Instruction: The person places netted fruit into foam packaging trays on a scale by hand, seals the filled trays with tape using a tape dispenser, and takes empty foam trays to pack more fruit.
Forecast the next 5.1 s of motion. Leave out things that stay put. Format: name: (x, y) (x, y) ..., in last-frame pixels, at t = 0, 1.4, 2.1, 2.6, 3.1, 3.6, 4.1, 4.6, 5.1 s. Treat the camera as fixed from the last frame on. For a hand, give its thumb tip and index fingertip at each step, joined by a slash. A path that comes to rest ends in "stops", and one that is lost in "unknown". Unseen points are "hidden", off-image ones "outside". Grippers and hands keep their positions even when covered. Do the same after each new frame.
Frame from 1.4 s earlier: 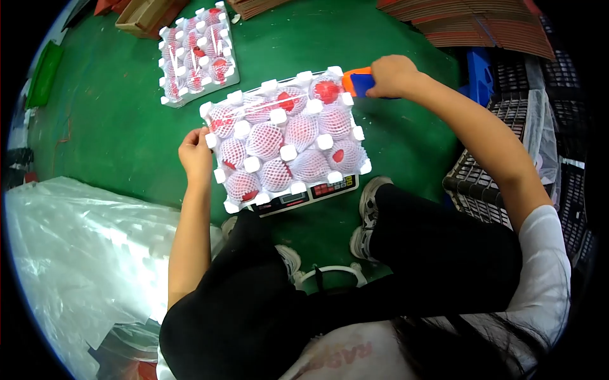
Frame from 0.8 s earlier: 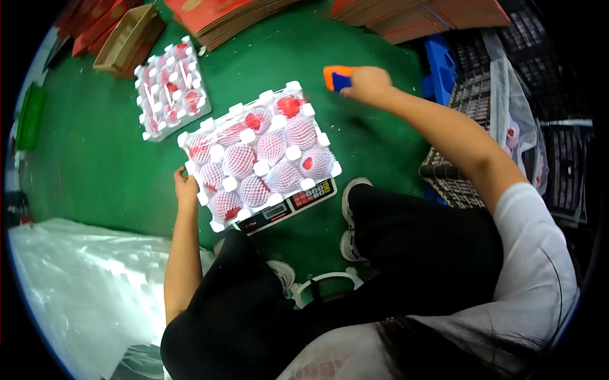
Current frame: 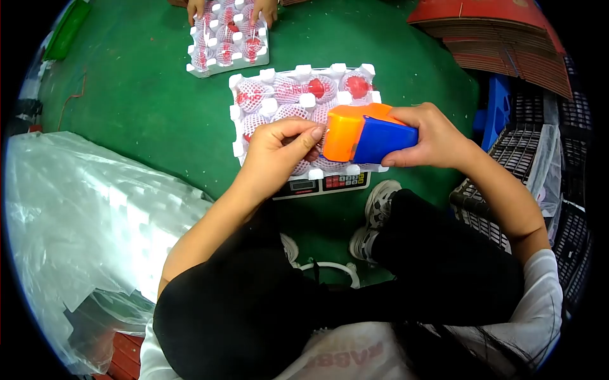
orange and blue tape dispenser: (366, 135) (398, 118) (397, 106) (407, 139) (428, 145) (412, 151) (400, 154) (407, 145) (407, 145)
foam tray full of netted fruit: (303, 109) (306, 128) (301, 126) (301, 126) (308, 128) (310, 127) (311, 127) (310, 125) (325, 113)
left hand: (319, 130)/(323, 134) (232, 124)/(235, 134) (282, 92)/(286, 65) (247, 146)/(253, 148) (234, 162)/(239, 162) (232, 161)/(236, 166) (237, 160)/(240, 169) (222, 132)/(245, 125) (219, 136)/(244, 125)
right hand: (387, 166)/(376, 126) (411, 129)/(422, 119) (406, 146)/(412, 102) (424, 159)/(426, 132) (442, 158)/(446, 143) (425, 165)/(431, 155) (407, 166)/(421, 160) (396, 111)/(389, 101) (404, 103)/(399, 80)

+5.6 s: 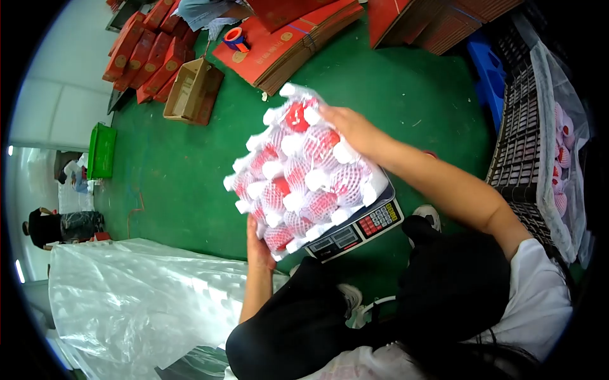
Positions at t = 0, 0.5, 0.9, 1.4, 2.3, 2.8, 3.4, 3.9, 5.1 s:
foam tray full of netted fruit: (303, 174) (317, 86) (346, 86) stops
left hand: (251, 217)/(262, 205) (256, 86)/(277, 86) (292, 91)/(293, 96) unknown
right hand: (320, 108)/(311, 118) (352, 51)/(342, 65) (379, 53)/(380, 52) unknown

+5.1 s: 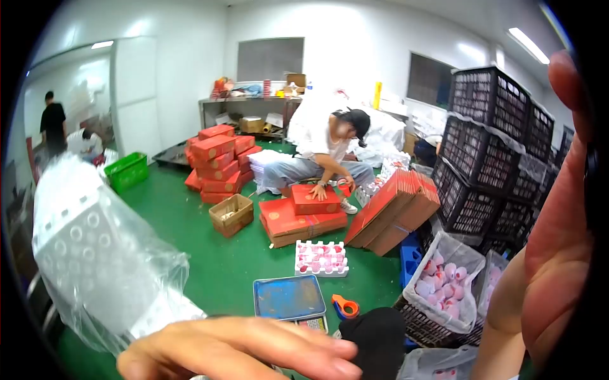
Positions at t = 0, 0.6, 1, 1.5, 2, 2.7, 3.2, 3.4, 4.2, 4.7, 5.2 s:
white foam tray with holes: hidden hidden (167, 337) (167, 337) (167, 337) (168, 333) (164, 342) (133, 335) (106, 204) (291, 288) (295, 297)
right hand: (535, 81)/(534, 69) (510, 134)/(512, 125) (506, 149)/(507, 141) (457, 333)/(464, 320) (392, 282)/(390, 273) (356, 294)/(353, 288) (381, 292)/(378, 287) (390, 295)/(386, 291) (398, 311)/(391, 305) (396, 334)/(389, 334) (379, 355)/(374, 355)

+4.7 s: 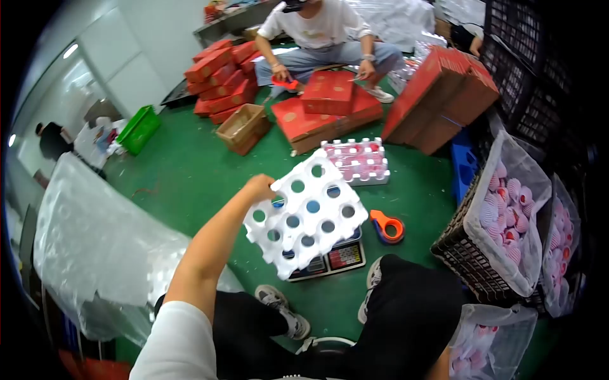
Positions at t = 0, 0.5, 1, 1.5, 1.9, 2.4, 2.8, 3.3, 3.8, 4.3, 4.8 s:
white foam tray with holes: (305, 215) (321, 221) (315, 215) stops
red fruit in white foam net: hidden hidden hidden hidden (516, 242) (433, 225) (372, 228) (317, 210) (320, 183) (322, 177) (331, 180)
red fruit in white foam net: hidden hidden hidden hidden hidden (494, 232) (506, 205) (367, 199) (372, 200) (372, 204) (379, 196)
left hand: (275, 198)/(275, 191) (296, 199)/(296, 192) (318, 187)/(329, 166) (406, 251)/(422, 243) (402, 238)/(413, 234) (427, 215)/(434, 216) (359, 208)/(383, 212) (325, 217)/(308, 199) (311, 173)/(322, 178) (318, 168)/(326, 172) (340, 191)/(338, 178)
right hand: (447, 293)/(438, 289) (421, 311)/(415, 307) (484, 333)/(486, 327) (531, 238)/(532, 232) (514, 252)/(517, 232) (487, 234)/(493, 218) (523, 197)/(502, 192) (379, 194)/(365, 195) (382, 193)/(367, 196) (381, 197)/(368, 199) (385, 201)/(383, 189)

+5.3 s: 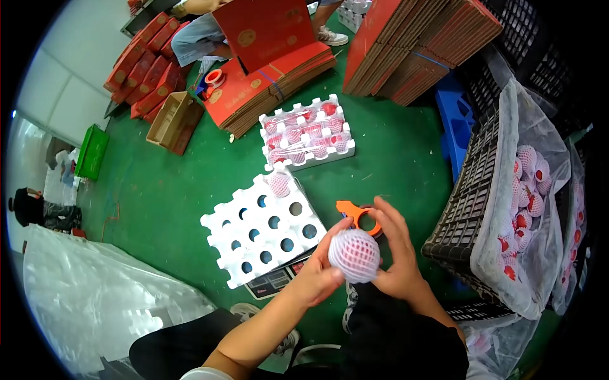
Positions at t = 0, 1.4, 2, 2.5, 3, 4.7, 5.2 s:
red fruit in white foam net: (354, 256) (256, 193) (259, 199) stops
red tomato: hidden (525, 222) (522, 230) (515, 273) (334, 297) hidden (163, 342)
white foam net sleeve: (502, 215) (502, 215) (502, 215) (502, 215) (543, 165) hidden (211, 291)
left hand: (340, 268)/(351, 226) (258, 206)/(256, 193) (265, 226)/(260, 203) (479, 269)/(476, 230) (320, 303)/(327, 244) (205, 310)/(209, 291) (177, 318)/(179, 298)
right hand: (367, 258)/(376, 214) (521, 200)/(520, 195) (515, 239)/(517, 219) (544, 202)/(534, 188) (545, 178)/(543, 162) (185, 320)/(189, 300) (161, 326)/(165, 311)

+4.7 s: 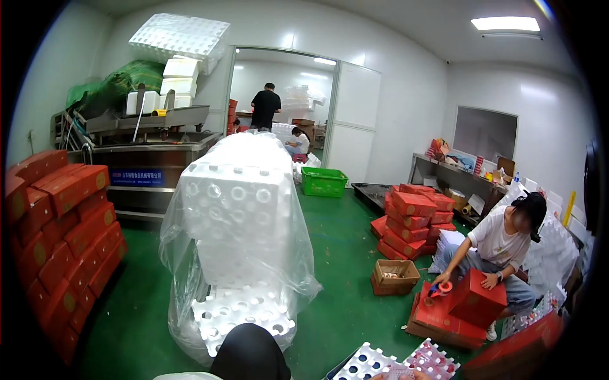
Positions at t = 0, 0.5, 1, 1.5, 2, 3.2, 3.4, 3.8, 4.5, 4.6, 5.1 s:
red tomato: hidden (389, 376) (382, 376) (379, 375) (398, 362) (384, 364) stops
white foam net sleeve: hidden (389, 379) outside outside (388, 368) hidden hidden hidden (382, 366) stops
left hand: outside/(388, 378) (373, 371)/(383, 367) (369, 366)/(389, 367) (372, 367)/(385, 366) (386, 365)/(387, 349) (378, 366)/(391, 361) (374, 367)/(389, 360) outside outside outside/(413, 377) outside
right hand: (402, 379)/(400, 375) (404, 372)/(400, 369) (395, 367)/(393, 368) (398, 366)/(395, 367) (390, 376)/(406, 353) unknown

